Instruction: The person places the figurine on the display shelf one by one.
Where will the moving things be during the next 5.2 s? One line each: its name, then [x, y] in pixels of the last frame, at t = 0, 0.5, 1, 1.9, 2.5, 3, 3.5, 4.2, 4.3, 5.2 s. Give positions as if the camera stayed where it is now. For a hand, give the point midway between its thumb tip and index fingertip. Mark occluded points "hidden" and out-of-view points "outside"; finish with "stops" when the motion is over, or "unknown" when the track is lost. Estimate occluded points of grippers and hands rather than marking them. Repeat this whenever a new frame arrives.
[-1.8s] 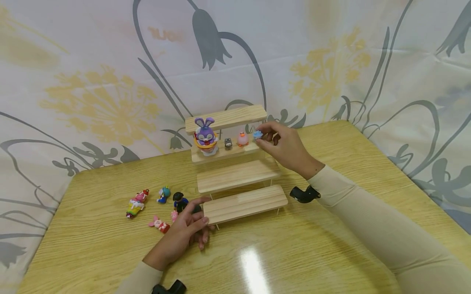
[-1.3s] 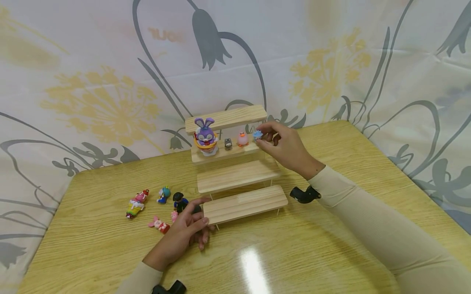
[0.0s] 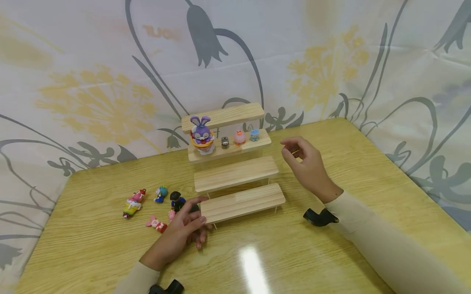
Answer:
left hand: [209, 205] [209, 205] [209, 205] [200, 197] [185, 194] [181, 195] [181, 196] [184, 201] [184, 201] [178, 190]
right hand: [283, 146] [286, 172] [281, 192] stops

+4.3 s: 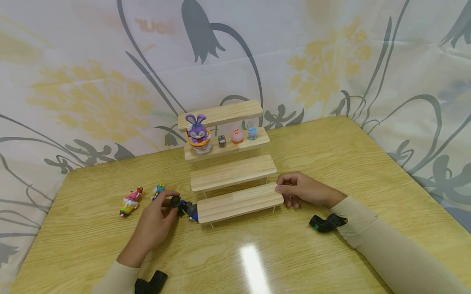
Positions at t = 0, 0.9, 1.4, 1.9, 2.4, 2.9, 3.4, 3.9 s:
black-haired figurine with blue sleeves: [180, 205] [172, 194] [181, 190] [214, 181] [236, 172] [249, 166] [256, 163] [257, 163]
left hand: [181, 200] [174, 189] [181, 185] [213, 175] [236, 166] [250, 160] [257, 158] [259, 157]

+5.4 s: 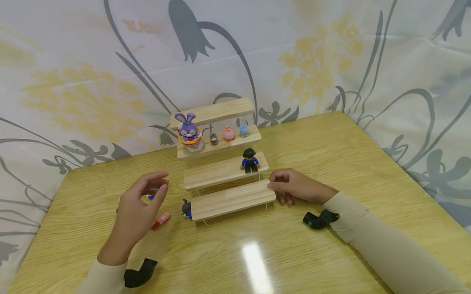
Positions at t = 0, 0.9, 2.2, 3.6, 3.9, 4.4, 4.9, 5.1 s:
figurine with gray hat and blue body: [187, 210] [187, 210] [187, 210] [184, 214] [184, 215] [184, 214] [180, 214] [176, 211]
left hand: [171, 179] [172, 188] [186, 199] [188, 210] [189, 213] [188, 211] [184, 210] [181, 209]

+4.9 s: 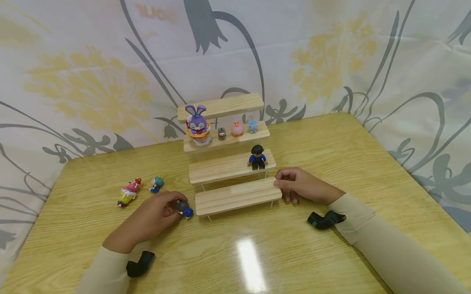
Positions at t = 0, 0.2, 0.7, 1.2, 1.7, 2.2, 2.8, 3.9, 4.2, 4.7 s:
figurine with gray hat and blue body: [185, 209] [182, 206] [172, 192] [168, 185] [173, 184] [181, 180] [202, 170] [231, 162] [233, 162] [235, 162]
left hand: [187, 205] [184, 204] [176, 193] [174, 185] [179, 184] [187, 177] [207, 167] [238, 161] [241, 159] [243, 158]

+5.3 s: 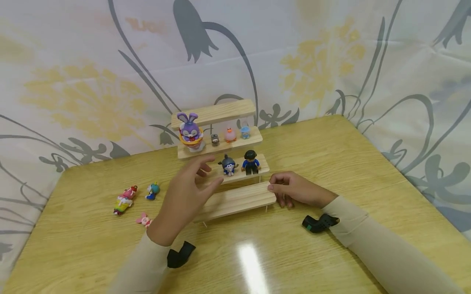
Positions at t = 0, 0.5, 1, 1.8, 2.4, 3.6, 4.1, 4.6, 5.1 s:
figurine with teal hat: [152, 192] [152, 192] [152, 192] [152, 192] [154, 192] [160, 198] stops
left hand: [223, 169] [194, 180] [166, 184] [157, 186] [157, 188] [163, 194] stops

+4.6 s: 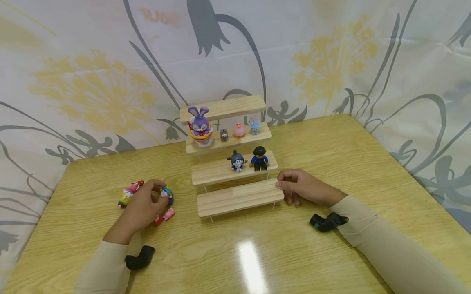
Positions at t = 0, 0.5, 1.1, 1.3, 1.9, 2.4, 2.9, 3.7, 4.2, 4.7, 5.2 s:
figurine with teal hat: [167, 194] [167, 194] [167, 193] [167, 192] [167, 183] [176, 180] [195, 172] [212, 168] stops
left hand: [172, 191] [171, 192] [172, 190] [173, 188] [175, 181] [183, 178] [202, 170] [218, 166] [220, 166] [219, 165] [201, 160]

